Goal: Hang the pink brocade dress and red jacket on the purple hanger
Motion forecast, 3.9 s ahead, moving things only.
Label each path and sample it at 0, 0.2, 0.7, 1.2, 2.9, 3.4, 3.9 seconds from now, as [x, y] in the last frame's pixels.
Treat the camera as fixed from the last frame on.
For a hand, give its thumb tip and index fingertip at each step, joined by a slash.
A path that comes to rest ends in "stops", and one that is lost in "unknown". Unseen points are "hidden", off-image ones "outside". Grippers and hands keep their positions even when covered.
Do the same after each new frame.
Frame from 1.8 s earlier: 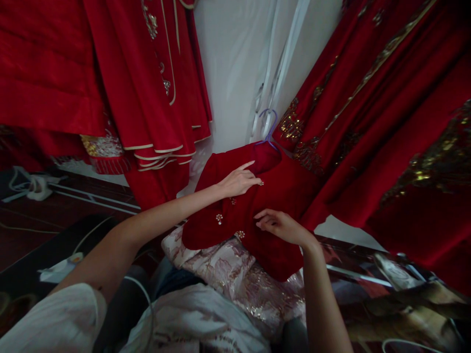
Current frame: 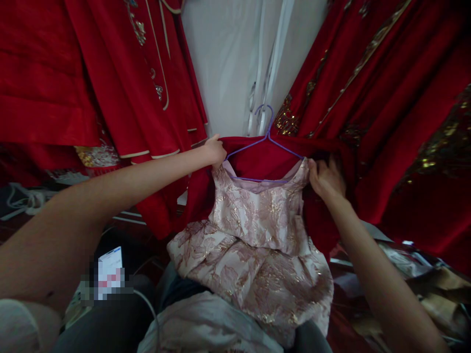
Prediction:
pink brocade dress: [256, 243] [256, 245] [255, 244] [254, 243] [256, 258] stops
red jacket: [265, 165] [265, 167] [321, 225] [315, 238] stops
purple hanger: [266, 147] [265, 149] [264, 149] [262, 148] [259, 157] stops
left hand: [232, 163]/[225, 160] [215, 173]/[214, 166] [219, 170]/[218, 171] [223, 162]/[217, 164] [250, 204]/[248, 203] stops
right hand: [311, 163]/[312, 164] [316, 166]/[316, 172] [315, 168]/[314, 180] [302, 167]/[302, 162] unknown

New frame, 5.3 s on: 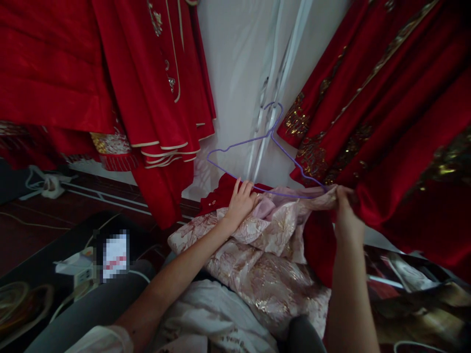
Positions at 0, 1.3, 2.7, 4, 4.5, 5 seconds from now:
red jacket: [319, 243] [319, 243] [317, 235] [225, 185] [232, 185] [240, 186]
purple hanger: [269, 152] [273, 148] [271, 147] [274, 143] stops
left hand: [259, 198]/[255, 194] [205, 165]/[205, 171] [212, 206]/[215, 207] [262, 152]/[257, 158] [251, 144]/[246, 144] [257, 154]/[244, 146]
right hand: [342, 190]/[336, 190] [316, 161]/[314, 162] [304, 166]/[303, 169] [307, 165]/[309, 168] [289, 156]/[287, 173] [292, 160]/[294, 158]

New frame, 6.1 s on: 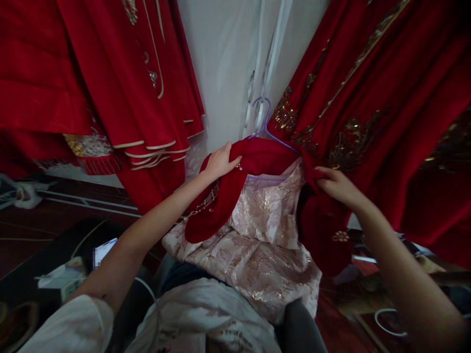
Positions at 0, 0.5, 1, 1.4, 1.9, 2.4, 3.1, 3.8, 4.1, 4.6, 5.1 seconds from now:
pink brocade dress: [254, 242] [244, 253] [242, 251] [240, 258] stops
red jacket: [254, 167] [254, 174] [261, 183] [251, 191] [248, 194] [250, 194] [249, 194] [250, 195] [251, 193] [255, 197] [255, 199]
left hand: [241, 158]/[233, 149] [246, 151]/[229, 145] [228, 152]/[228, 147] [242, 152]/[239, 158] [244, 186]/[241, 179] [246, 182]/[243, 175] [248, 182]/[249, 179] [253, 183]/[253, 181] [253, 182]/[253, 182] [249, 185]/[253, 190] [254, 208]/[252, 198]
right hand: [318, 183]/[310, 181] [259, 192]/[253, 186] [265, 183]/[264, 169] [254, 184]/[254, 170] [251, 188]/[254, 174] [256, 189]/[259, 175] [257, 180]/[254, 173] [257, 181]/[257, 171] [257, 180]/[256, 170] [267, 193]/[268, 183] [272, 199]/[265, 192]

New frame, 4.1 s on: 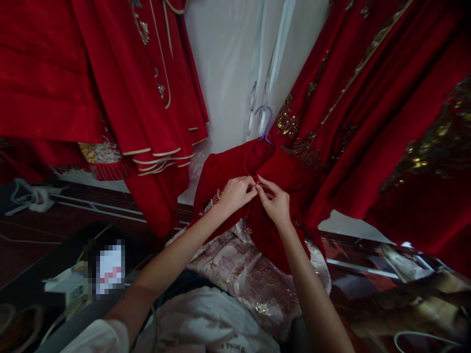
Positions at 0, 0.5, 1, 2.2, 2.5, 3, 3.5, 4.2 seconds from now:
left hand: [256, 189]/[255, 189] [252, 192]/[255, 197] [256, 215]/[255, 205] [229, 199]/[220, 191] [228, 197]/[225, 191] [228, 195]/[227, 191] [220, 203]/[222, 197] [222, 227]/[222, 221]
right hand: [259, 187]/[258, 177] [270, 200]/[271, 190] [274, 206]/[267, 200] [242, 212]/[240, 207] [240, 202]/[239, 197] [233, 192]/[232, 191] [240, 197]/[236, 194] [247, 224]/[247, 217]

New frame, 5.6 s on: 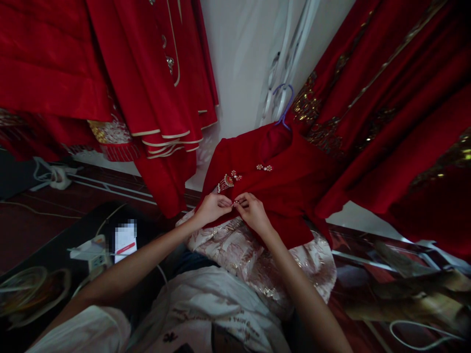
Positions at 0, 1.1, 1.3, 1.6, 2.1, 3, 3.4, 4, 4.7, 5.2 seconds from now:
pink brocade dress: [250, 255] [250, 255] [250, 255] [250, 255] [250, 255] [250, 255] [250, 255] [250, 255] [263, 230] [264, 232]
red jacket: [259, 186] [260, 187] [259, 186] [260, 186] [263, 187] [268, 190] [269, 190] [284, 185] [281, 154] [330, 246]
purple hanger: [283, 121] [283, 121] [283, 121] [283, 121] [283, 121] [283, 121] [283, 121] [283, 121] [281, 137] [282, 135]
left hand: [233, 209]/[234, 206] [235, 209]/[234, 208] [235, 209]/[235, 208] [233, 210]/[233, 211] [237, 179]/[240, 177] [272, 171]/[270, 169] [272, 170]/[272, 172] [223, 150]/[224, 129] [226, 146]/[227, 150] [221, 160]/[225, 158]
right hand: [237, 204]/[236, 202] [247, 205]/[244, 204] [241, 208]/[240, 203] [236, 212]/[238, 205] [251, 216]/[250, 208] [274, 228]/[274, 218] [276, 222]/[273, 213] [274, 163]/[297, 152] [331, 147]/[328, 156] [336, 153]/[329, 159]

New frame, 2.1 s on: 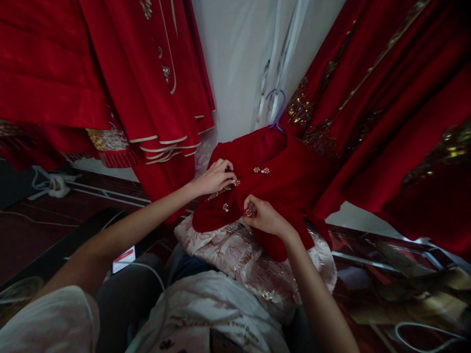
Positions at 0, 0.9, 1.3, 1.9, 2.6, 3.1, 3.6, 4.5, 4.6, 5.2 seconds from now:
pink brocade dress: [249, 260] [249, 260] [249, 260] [249, 260] [259, 232] [259, 234] [260, 233] [262, 240] stops
red jacket: [259, 189] [264, 192] [265, 192] [279, 187] [275, 156] [326, 246] stops
purple hanger: [276, 125] [276, 125] [276, 125] [276, 125] [275, 139] stops
left hand: [233, 182]/[237, 180] [268, 173]/[266, 172] [267, 172]/[268, 174] [219, 154]/[220, 134] [222, 150]/[224, 154] [218, 164]/[222, 162] [223, 140]/[222, 150] [272, 189]/[266, 187] [270, 193]/[265, 191] [269, 195]/[267, 195]
right hand: [248, 218]/[247, 211] [270, 230]/[270, 220] [272, 224]/[269, 215] [269, 165]/[291, 154] [323, 148]/[322, 157] [329, 154]/[323, 159] [329, 162]/[331, 166] [330, 180]/[330, 179] [341, 185]/[342, 186] [358, 187]/[362, 185]

